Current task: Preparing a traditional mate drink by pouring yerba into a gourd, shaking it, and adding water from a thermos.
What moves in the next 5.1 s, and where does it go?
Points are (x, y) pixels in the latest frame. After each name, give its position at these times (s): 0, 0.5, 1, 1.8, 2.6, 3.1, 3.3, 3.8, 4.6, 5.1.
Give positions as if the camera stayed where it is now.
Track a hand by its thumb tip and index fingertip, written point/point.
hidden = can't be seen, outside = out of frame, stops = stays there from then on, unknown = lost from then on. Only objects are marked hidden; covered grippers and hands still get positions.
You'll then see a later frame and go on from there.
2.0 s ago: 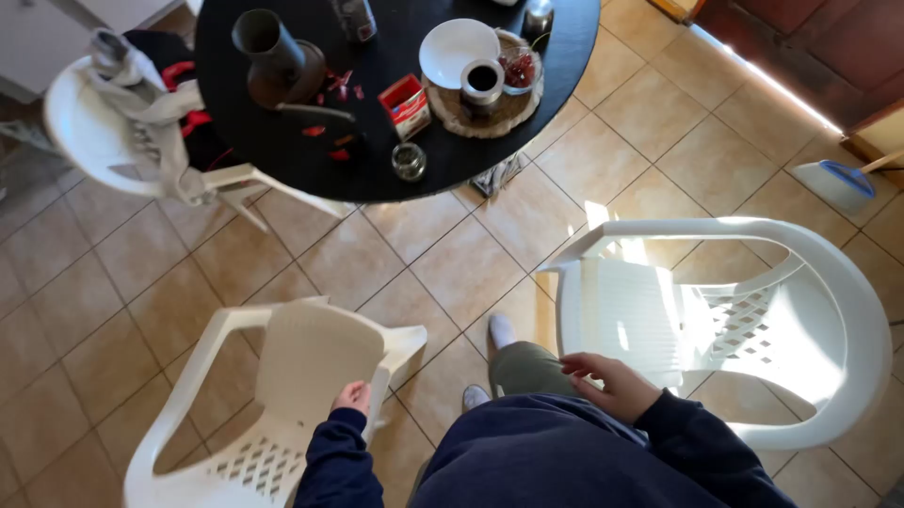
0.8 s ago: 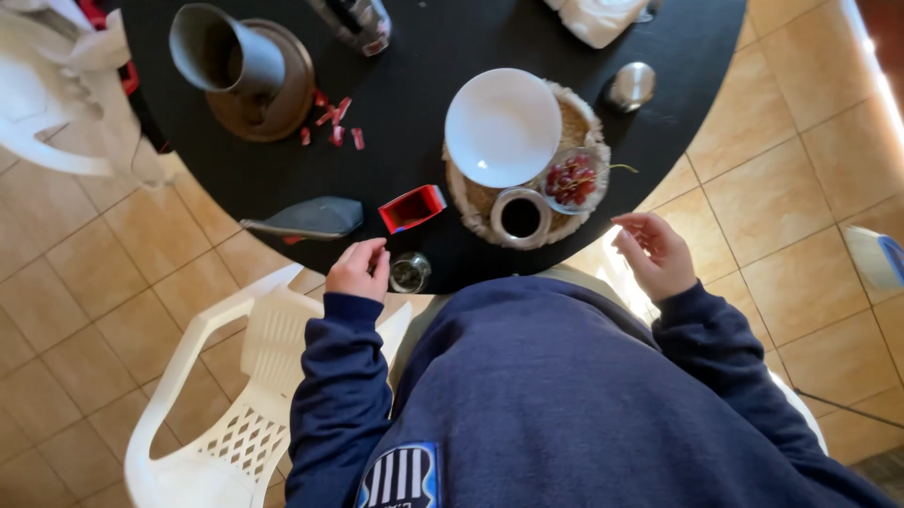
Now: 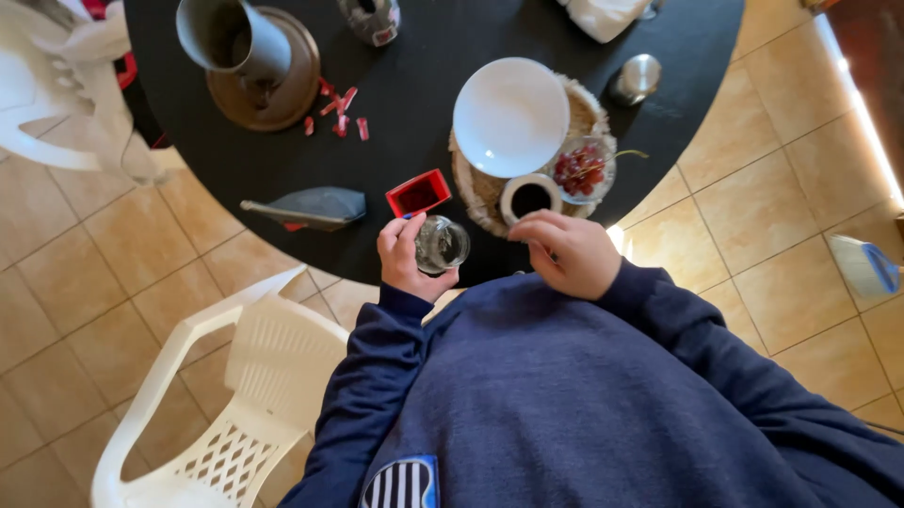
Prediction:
small glass herb jar: (439, 244) (502, 196) (509, 194) (493, 194) (504, 199) (493, 198) (494, 198) (482, 204) (386, 265) (389, 261)
left hand: (453, 263)/(422, 216) (491, 217)/(510, 168) (496, 214)/(520, 166) (477, 217)/(495, 165) (494, 222)/(512, 170) (482, 218)/(490, 167) (487, 220)/(500, 169) (482, 226)/(475, 175) (411, 267)/(362, 253) (474, 153)/(447, 116)
right hand: (528, 240)/(511, 234) (548, 225)/(529, 212) (528, 223)/(509, 188) (547, 218)/(528, 194) (538, 223)/(508, 194) (548, 222)/(525, 201) (545, 219)/(518, 193) (550, 221)/(536, 205) (550, 210)/(550, 190) (778, 92)/(719, 140)

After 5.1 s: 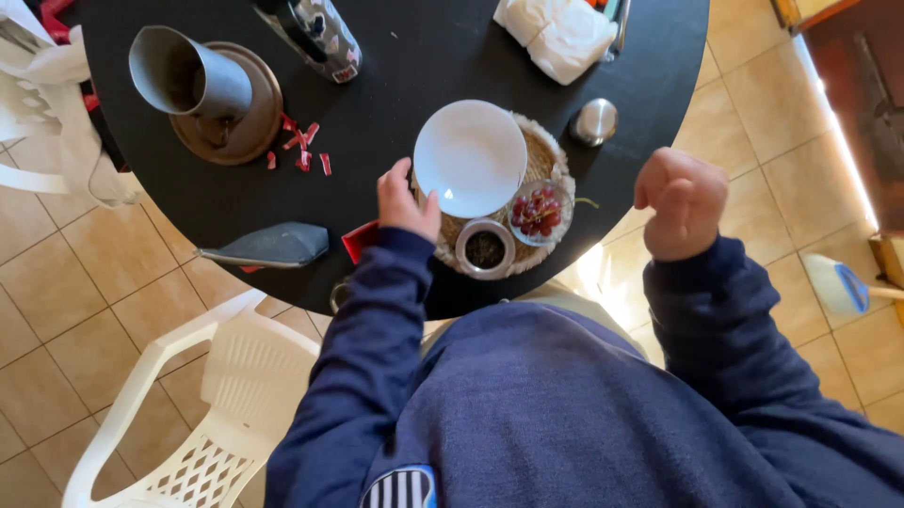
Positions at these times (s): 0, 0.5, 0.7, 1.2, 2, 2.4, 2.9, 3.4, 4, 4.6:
white plate: (470, 158) (467, 151) (532, 110) outside (470, 116) (469, 150) stops
dark leather yerba pouch: (273, 247) (273, 247) (273, 247) (273, 247) (273, 247) (273, 247) (273, 247) (286, 231) (228, 266) (291, 396)
left hand: (432, 194)/(403, 160) (417, 168)/(412, 161) (460, 135)/(453, 119) (823, 275)/(821, 204) (429, 151)/(416, 137) (442, 195)/(430, 181) (276, 248)/(264, 250) (240, 227)/(229, 225) (231, 288)/(224, 287) (250, 413)/(246, 399)
right hand: (688, 186)/(648, 214) (728, 224)/(678, 259) (646, 270)/(633, 286) (637, 292)/(637, 264) (617, 333)/(612, 321) (624, 347)/(607, 327) (593, 308)/(591, 294) (451, 334)/(445, 321) (303, 352)/(285, 335) (243, 415)/(259, 404)

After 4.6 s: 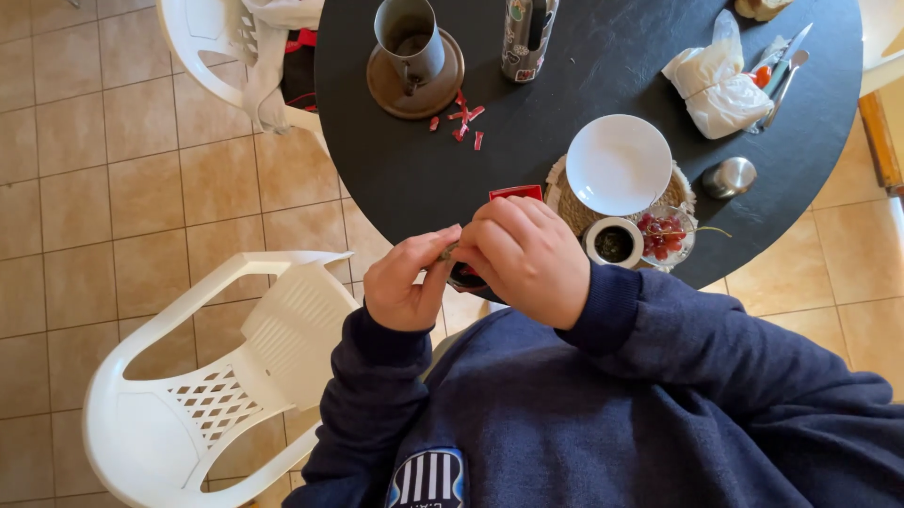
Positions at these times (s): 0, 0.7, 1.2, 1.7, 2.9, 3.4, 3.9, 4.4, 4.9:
dark leather yerba pouch: (460, 268) (470, 282) (499, 241) (486, 272) (446, 352) (487, 259) (512, 235) (524, 233) (528, 231)
left hand: (451, 250)/(456, 235) (462, 278)/(452, 268) (483, 267)/(480, 271) (470, 273)/(468, 263) (393, 270)/(381, 238) (470, 283)/(445, 229) (511, 259)/(484, 205) (524, 258)/(502, 203) (529, 253)/(510, 198)
right hand: (457, 243)/(467, 242) (477, 265)/(499, 267) (482, 269)/(502, 286) (474, 269)/(491, 286) (393, 281)/(399, 282) (621, 190)/(621, 177) (644, 274)/(653, 262) (591, 275)/(644, 213) (587, 277)/(635, 219)

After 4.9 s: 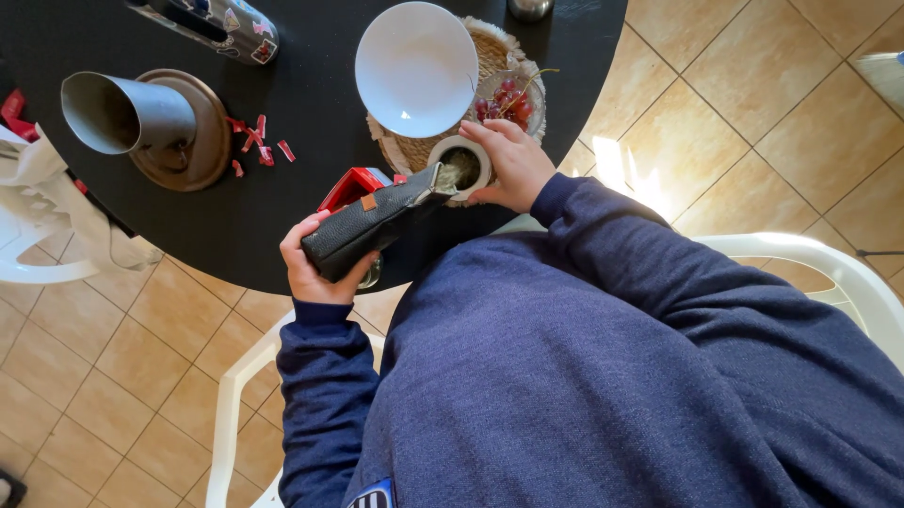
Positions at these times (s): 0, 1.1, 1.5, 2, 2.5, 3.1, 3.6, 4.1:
dark leather yerba pouch: (371, 226) (375, 222) (366, 226) (366, 227) (361, 237) (344, 261) (336, 305) (211, 247)
left hand: (381, 253)/(317, 226) (383, 249)/(320, 225) (376, 252)/(312, 233) (377, 254)/(314, 235) (360, 266)/(298, 255) (352, 289)/(355, 232) (339, 305)/(322, 293) (223, 263)/(222, 273)
right hand: (470, 204)/(466, 121) (468, 204)/(461, 147) (466, 205)/(467, 146) (468, 204)/(466, 146) (465, 206)/(468, 133) (394, 318)/(356, 236) (393, 314)/(355, 259) (469, 213)/(449, 114)

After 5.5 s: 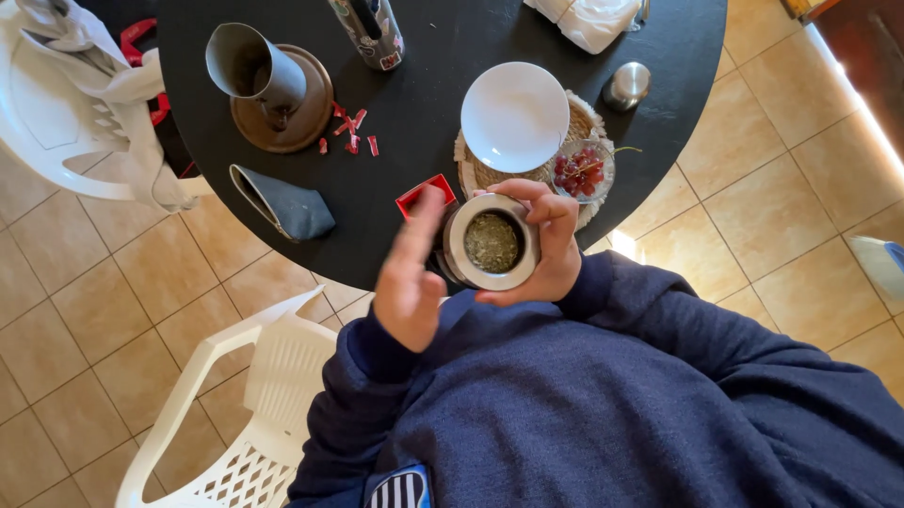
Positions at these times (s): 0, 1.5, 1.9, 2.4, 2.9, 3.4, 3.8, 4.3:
brown mate gourd with metal rim: (489, 243) (482, 284) (501, 249) (521, 232) (520, 185) (516, 208) (579, 203) (747, 14)
left hand: (436, 288)/(440, 200) (496, 339)/(468, 232) (484, 237)/(477, 210) (554, 233)/(508, 158) (535, 223)/(511, 163) (508, 255)/(438, 192) (481, 251)/(472, 192) (662, 31)/outside
right hand: (476, 307)/(534, 224) (547, 250)/(549, 243) (465, 413)/(403, 354) (515, 275)/(486, 212) (512, 214)/(495, 143) (512, 161)/(436, 150) (692, 72)/(497, 68) outside

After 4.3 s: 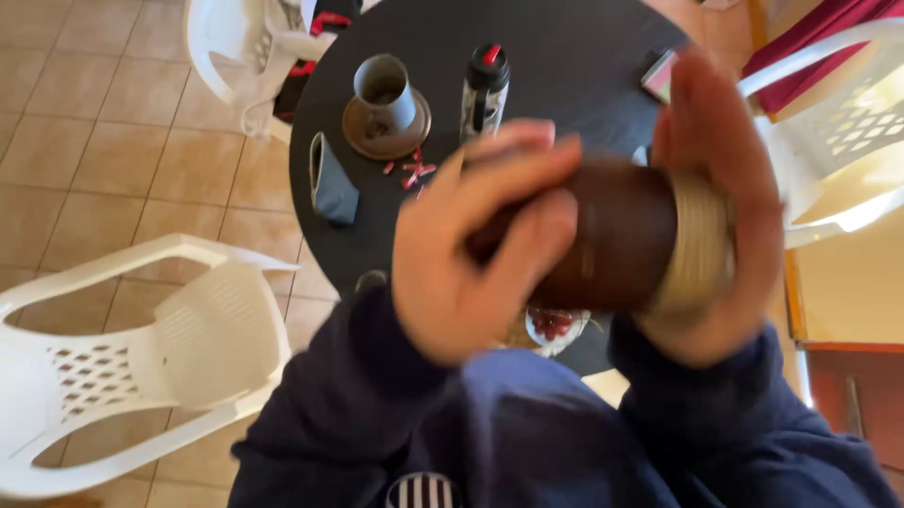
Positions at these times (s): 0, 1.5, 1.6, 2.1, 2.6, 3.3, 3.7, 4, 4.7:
brown mate gourd with metal rim: (607, 236) (549, 248) (547, 284) (548, 290) (538, 283) (539, 234) (511, 235) (496, 254) (508, 278)
left hand: (558, 209)/(569, 151) (518, 211)/(527, 190) (515, 264)/(540, 220) (518, 202)/(534, 183) (509, 199)/(524, 181) (506, 189)/(516, 184) (483, 197)/(515, 193) (465, 217)/(507, 210) (469, 222)/(525, 234)
right hand: (758, 187)/(710, 80) (641, 219)/(605, 151) (663, 298)/(627, 201) (663, 215)/(621, 142) (639, 219)/(602, 148) (610, 199)/(577, 152) (572, 208)/(562, 160) (519, 224)/(512, 179) (510, 351)/(546, 215)

